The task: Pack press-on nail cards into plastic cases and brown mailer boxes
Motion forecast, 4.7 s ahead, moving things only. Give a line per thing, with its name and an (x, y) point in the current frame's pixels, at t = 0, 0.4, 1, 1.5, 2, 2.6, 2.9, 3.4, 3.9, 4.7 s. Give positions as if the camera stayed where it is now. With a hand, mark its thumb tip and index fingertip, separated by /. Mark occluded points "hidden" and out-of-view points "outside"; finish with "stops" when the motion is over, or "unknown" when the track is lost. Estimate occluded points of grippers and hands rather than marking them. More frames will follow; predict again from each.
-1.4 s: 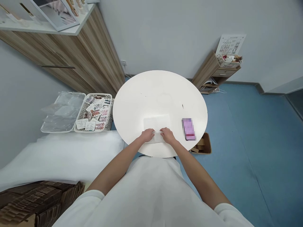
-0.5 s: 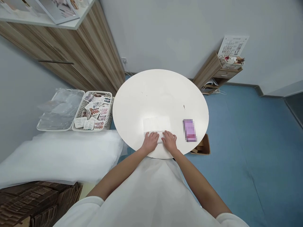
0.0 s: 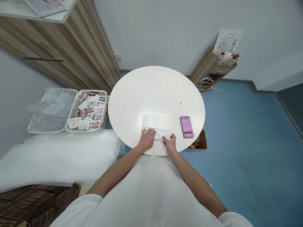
white foam-wrapped nail case: (156, 129) (153, 130) (151, 129) (151, 129) (152, 130) (154, 127) (154, 127) (155, 130) (154, 138) (154, 129)
left hand: (153, 141)/(157, 132) (155, 144)/(156, 133) (155, 146)/(157, 138) (145, 140)/(138, 136) (148, 134)/(148, 132) (154, 142)/(157, 140) (156, 148)/(159, 143) (152, 144)/(153, 132) (152, 151)/(155, 140) (150, 133)/(148, 132)
right hand: (165, 136)/(173, 134) (161, 132)/(161, 129) (160, 134)/(158, 131) (159, 140)/(155, 132) (160, 142)/(155, 133) (157, 134)/(156, 136) (157, 135)/(157, 135) (157, 136)/(158, 131) (157, 153)/(154, 139) (155, 131)/(158, 129)

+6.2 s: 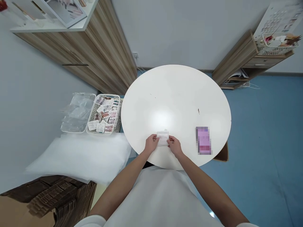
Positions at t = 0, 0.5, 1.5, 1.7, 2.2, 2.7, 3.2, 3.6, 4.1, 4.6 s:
white foam-wrapped nail case: (163, 138) (138, 121) (129, 116) stops
brown cardboard mailer box: (19, 213) (19, 213) (19, 213) (19, 213) (19, 213) (19, 213) (46, 205) (41, 207) (37, 207) (28, 211)
left hand: (158, 138)/(158, 137) (134, 126)/(134, 123) (128, 127)/(121, 120) (127, 132)/(120, 125) (119, 168)/(116, 160) outside/(56, 225) outside outside outside outside
right hand: (168, 140)/(167, 137) (143, 126)/(144, 123) (139, 129)/(140, 120) (143, 133)/(143, 126) (130, 163)/(129, 161) (89, 212)/(83, 209) outside/(51, 226) outside outside outside

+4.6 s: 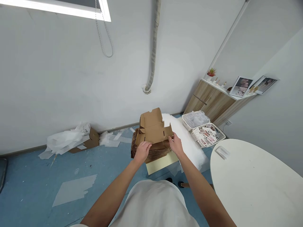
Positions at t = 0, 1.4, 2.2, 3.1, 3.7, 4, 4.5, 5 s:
brown cardboard mailer box: (153, 128) (167, 124) (233, 165) (267, 215) (253, 211) (248, 206) (246, 206) (248, 209)
left hand: (151, 146)/(153, 145) (147, 140)/(141, 130) (209, 157)/(208, 154) (252, 190)/(249, 177) (241, 191)/(239, 182) (247, 204)/(241, 186) (236, 209)/(239, 210) (237, 212)/(252, 206)
right hand: (170, 137)/(170, 132) (185, 130)/(186, 131) (282, 202)/(273, 197) outside outside outside (285, 223)/(278, 215) outside/(275, 225)

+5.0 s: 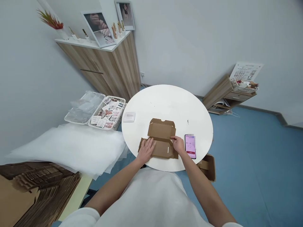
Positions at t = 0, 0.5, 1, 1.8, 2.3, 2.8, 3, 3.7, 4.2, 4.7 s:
brown cardboard mailer box: (161, 141) (160, 144) (158, 143) (155, 142) (156, 141) (156, 140) (156, 140) (157, 139) stops
left hand: (152, 156)/(156, 142) (152, 159)/(158, 139) (153, 160)/(153, 139) (141, 149)/(145, 144) (145, 148)/(146, 145) (146, 147)/(145, 145) (146, 146)/(145, 144) (148, 145)/(147, 141) (154, 156)/(151, 136) (154, 156)/(151, 137)
right hand: (174, 139)/(170, 137) (171, 145)/(169, 141) (161, 160)/(159, 141) (160, 156)/(158, 139) (160, 158)/(158, 139) (159, 159)/(158, 139) (159, 159)/(157, 139) (163, 155)/(159, 138) (164, 155)/(162, 139) (174, 150)/(172, 144)

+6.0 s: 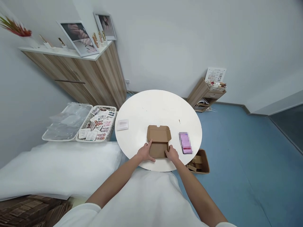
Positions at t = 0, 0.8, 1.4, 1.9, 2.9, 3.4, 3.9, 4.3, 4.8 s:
white foam-wrapped nail case: (123, 125) (123, 125) (123, 125) (123, 125) (120, 123) (121, 124) (141, 127) (168, 134) (166, 142)
brown cardboard mailer box: (159, 143) (160, 141) (163, 135) stops
left hand: (155, 161)/(152, 140) (152, 149)/(152, 144) (157, 147)/(152, 142) (155, 152)/(149, 147) (119, 128)/(116, 124) (121, 129)/(119, 125) (139, 133)/(136, 128) (162, 138)/(161, 131) (161, 150)/(161, 144)
right hand: (167, 151)/(168, 149) (167, 156)/(166, 150) (170, 153)/(171, 146) (170, 154)/(174, 143) unknown

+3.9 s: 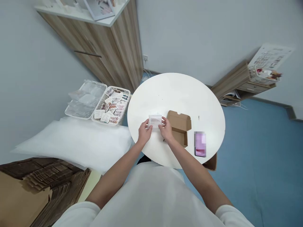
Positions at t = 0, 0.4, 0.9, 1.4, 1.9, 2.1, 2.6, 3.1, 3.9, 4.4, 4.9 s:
white foam-wrapped nail case: (155, 122) (184, 137) (180, 144) (180, 146) (180, 147) (180, 147) (180, 147) (180, 147) (180, 147) hidden hidden
brown cardboard mailer box: (178, 129) (178, 129) (178, 129) (178, 129) (178, 129) (178, 129) (176, 130) (173, 136) (173, 137) (173, 138) (171, 140)
left hand: (151, 126)/(149, 119) (176, 137)/(175, 129) (172, 147)/(173, 141) (173, 152)/(175, 144) (168, 127)/(163, 123) (164, 120)/(164, 122) (164, 121)/(167, 124) unknown
right hand: (160, 126)/(162, 118) (185, 138)/(185, 132) (180, 144)/(178, 141) (183, 143)/(181, 138) (193, 130)/(191, 130) (191, 128)/(189, 128) (189, 134)/(189, 126) (186, 146)/(186, 131) (190, 144)/(186, 133) (187, 140)/(184, 135) (184, 147)/(185, 140)

